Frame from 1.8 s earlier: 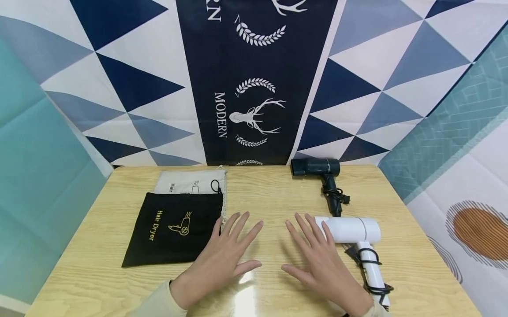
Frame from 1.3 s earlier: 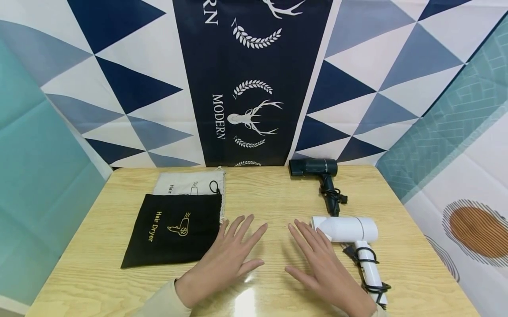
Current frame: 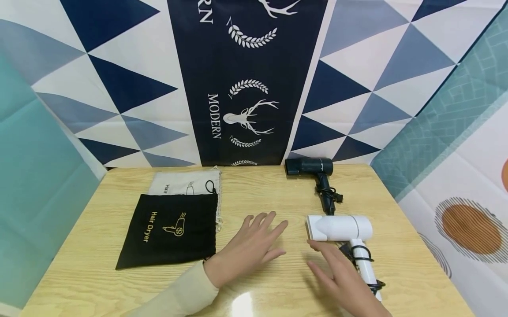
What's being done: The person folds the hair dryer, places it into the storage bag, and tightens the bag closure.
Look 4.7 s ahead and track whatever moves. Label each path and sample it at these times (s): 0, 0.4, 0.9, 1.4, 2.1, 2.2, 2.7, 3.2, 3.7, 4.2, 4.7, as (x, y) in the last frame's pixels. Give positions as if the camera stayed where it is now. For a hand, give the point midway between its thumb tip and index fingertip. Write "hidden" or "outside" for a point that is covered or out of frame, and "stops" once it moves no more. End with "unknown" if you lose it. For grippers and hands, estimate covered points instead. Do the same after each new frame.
white hair dryer: (354, 239) (354, 239) (354, 239) (354, 239) (354, 238) (354, 239) (353, 239) (350, 239) (348, 236) (344, 231) (342, 226)
left hand: (295, 237) (298, 228) (308, 223) (324, 222) (334, 229) (333, 229) (328, 229) (327, 231) (326, 230) (327, 220) (325, 217)
right hand: (315, 251) (332, 248) (345, 247) (358, 251) (371, 255) (370, 257) (365, 261) unknown

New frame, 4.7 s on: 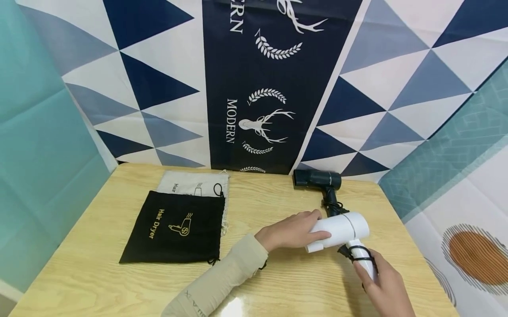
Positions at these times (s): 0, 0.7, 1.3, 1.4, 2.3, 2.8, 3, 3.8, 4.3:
white hair dryer: (351, 240) (336, 236) (315, 228) (314, 229) (293, 225) (284, 215) (281, 212) (275, 206) (273, 210)
left hand: (334, 230) (321, 228) (303, 223) (301, 224) (287, 213) (280, 204) (276, 200) (269, 191) (269, 192)
right hand: (368, 256) (353, 251) (336, 237) (333, 237) (315, 233) (307, 222) (308, 217) (304, 215) (300, 217)

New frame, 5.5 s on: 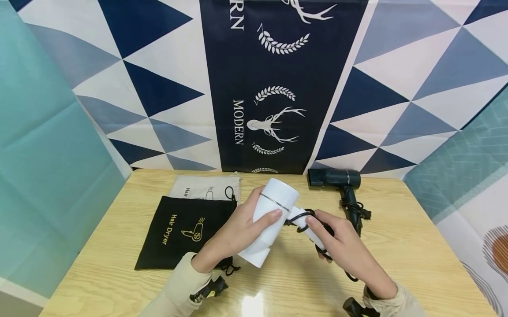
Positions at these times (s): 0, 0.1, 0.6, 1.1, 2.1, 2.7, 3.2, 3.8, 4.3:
white hair dryer: (283, 223) (283, 223) (287, 222) (291, 222) (275, 246) (270, 250) stops
left hand: (286, 199) (286, 198) (286, 196) (286, 195) (274, 218) (267, 224) stops
right hand: (316, 224) (316, 224) (319, 221) (320, 216) (304, 236) (300, 241) stops

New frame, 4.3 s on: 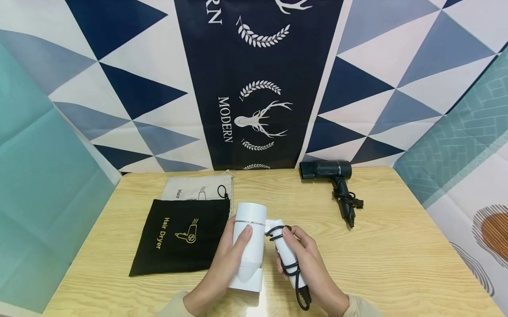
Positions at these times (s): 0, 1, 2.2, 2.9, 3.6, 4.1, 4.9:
white hair dryer: (262, 247) (266, 254) (255, 245) (244, 233) (251, 230) (258, 227) (271, 238)
left hand: (256, 220) (260, 228) (246, 221) (237, 212) (243, 210) (245, 218) (231, 231)
right hand: (290, 234) (292, 237) (283, 232) (273, 245) (278, 238) (287, 235) (299, 246)

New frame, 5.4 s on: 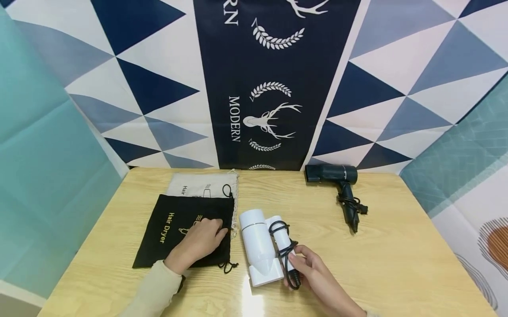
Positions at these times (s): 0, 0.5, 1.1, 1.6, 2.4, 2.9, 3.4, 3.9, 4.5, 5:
white hair dryer: (267, 248) (264, 253) (259, 260) (249, 264) (232, 262) (224, 261) (227, 265) (233, 274) (247, 267) hidden
black drawstring bag: (187, 231) (187, 229) (185, 232) (179, 234) (176, 235) (171, 235) (182, 236) (193, 239) (204, 240) (214, 247)
left hand: (231, 233) (220, 225) (215, 227) (208, 232) (213, 234) (218, 234) (231, 236) (244, 248) (255, 255) (265, 265)
right hand: (296, 255) (294, 258) (290, 262) (280, 264) (261, 259) (248, 258) (249, 256) (250, 254) (258, 251) (260, 254)

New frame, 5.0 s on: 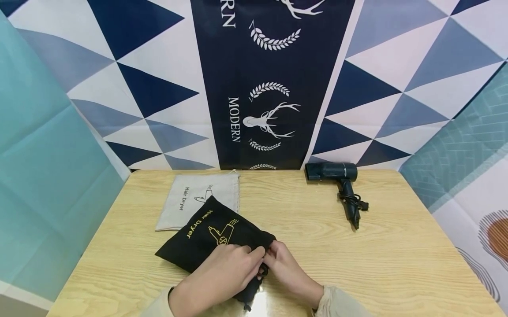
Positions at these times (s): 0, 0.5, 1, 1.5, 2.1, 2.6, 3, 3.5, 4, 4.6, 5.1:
black drawstring bag: (217, 245) (228, 252) (229, 254) (230, 254) (234, 251) (233, 252) (232, 252) (233, 248) (233, 248) (237, 245) (237, 245)
left hand: (268, 262) (274, 270) (279, 281) (279, 283) outside outside outside (270, 305) (261, 287) (269, 283) (267, 304)

